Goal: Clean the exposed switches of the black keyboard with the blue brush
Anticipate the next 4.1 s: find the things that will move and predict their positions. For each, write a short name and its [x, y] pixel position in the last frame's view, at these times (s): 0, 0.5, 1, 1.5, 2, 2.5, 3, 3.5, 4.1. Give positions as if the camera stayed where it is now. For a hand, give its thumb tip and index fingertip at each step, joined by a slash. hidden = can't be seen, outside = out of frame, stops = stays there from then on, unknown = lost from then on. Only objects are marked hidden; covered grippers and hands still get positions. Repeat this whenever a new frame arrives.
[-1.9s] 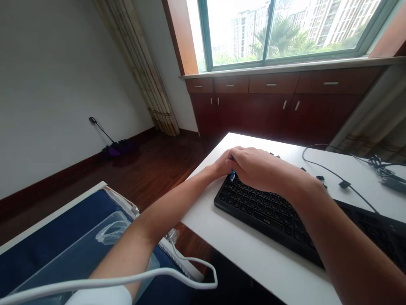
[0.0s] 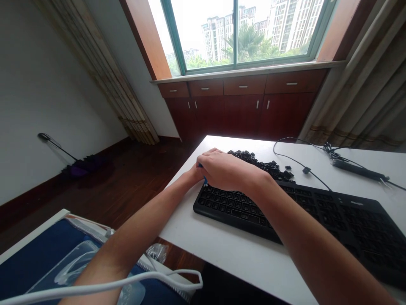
blue brush with white bristles: [205, 180] [206, 174] [213, 166] [215, 163] [214, 164] [219, 167] [223, 170] stops
left hand: [219, 163]/[222, 159] [215, 162]/[217, 162] [214, 158]/[217, 154] [213, 160]/[214, 160] [217, 160]/[216, 160] [219, 161]/[217, 162] stops
right hand: [207, 170]/[207, 173] [206, 164]/[208, 167] [209, 158]/[214, 161] [211, 156]/[217, 161] [213, 157]/[220, 164] [216, 159]/[224, 166] [218, 159]/[225, 165] [219, 160]/[227, 166] [217, 158]/[225, 165]

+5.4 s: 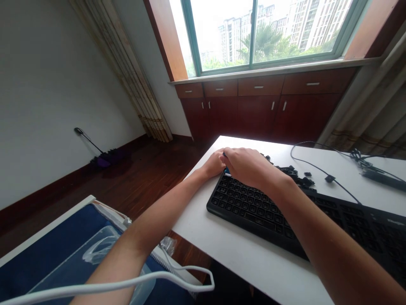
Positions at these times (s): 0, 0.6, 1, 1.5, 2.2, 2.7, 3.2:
blue brush with white bristles: [226, 167] [236, 173] [237, 172] [238, 171] [239, 171] [245, 177] [244, 182]
right hand: [224, 158]/[228, 161] [229, 158]/[234, 164] [234, 160]/[238, 166] [234, 162]/[238, 163] [237, 164]/[241, 168] [243, 167]/[244, 168] [236, 167]/[238, 169]

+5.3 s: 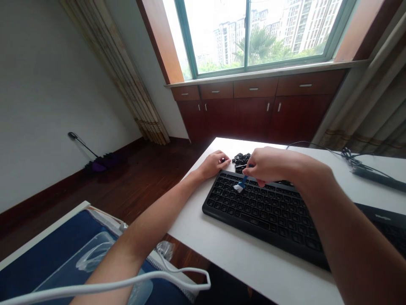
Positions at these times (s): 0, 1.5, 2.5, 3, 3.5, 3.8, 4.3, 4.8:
right hand: [246, 173]/[260, 182] [243, 174]/[250, 174] [242, 175]/[249, 175] [241, 175]/[246, 173] [241, 175]/[247, 174] [242, 175]/[248, 175] stops

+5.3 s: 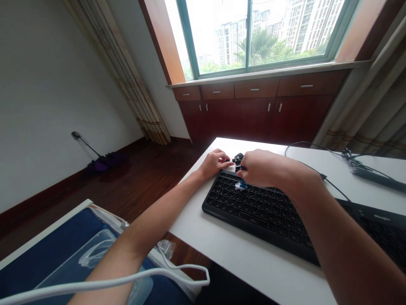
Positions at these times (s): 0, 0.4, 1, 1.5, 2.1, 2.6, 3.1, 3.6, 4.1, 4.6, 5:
blue brush with white bristles: [242, 182] [243, 182] [243, 181] [243, 180] [245, 181] [245, 181] [244, 181] [244, 182] [244, 181] [241, 175] [238, 171]
right hand: [240, 175]/[245, 175] [239, 175]/[245, 175] [240, 172]/[250, 176] [241, 171]/[250, 175] [242, 172]/[250, 175] [242, 173]/[250, 175] [245, 174]/[252, 176] [244, 173]/[253, 176] [243, 172]/[251, 174] [238, 167]/[245, 171] [237, 167]/[244, 170]

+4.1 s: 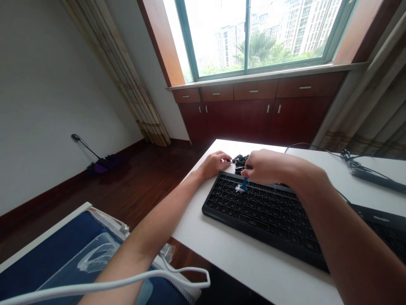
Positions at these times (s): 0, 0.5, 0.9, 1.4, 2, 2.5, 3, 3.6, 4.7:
blue brush with white bristles: [244, 182] [241, 177] [238, 173] [253, 179] [252, 176] [251, 175] [249, 178] [247, 179] [244, 172]
right hand: [243, 174]/[251, 176] [238, 169]/[245, 172] [237, 168]/[244, 171] [250, 172]/[260, 175] [249, 170]/[259, 173] [250, 169]/[261, 173] [247, 172]/[259, 176] [246, 172]/[257, 176] [244, 167]/[257, 175]

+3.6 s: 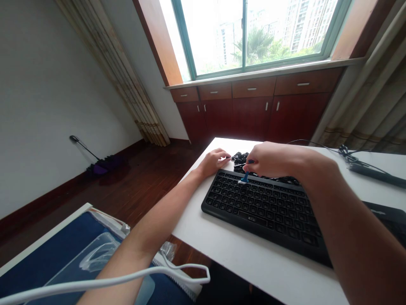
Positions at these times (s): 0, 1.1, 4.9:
blue brush with white bristles: [246, 175] [243, 169] [223, 168]
right hand: [245, 168]/[257, 172] [243, 163]/[256, 171] [221, 157]/[221, 166]

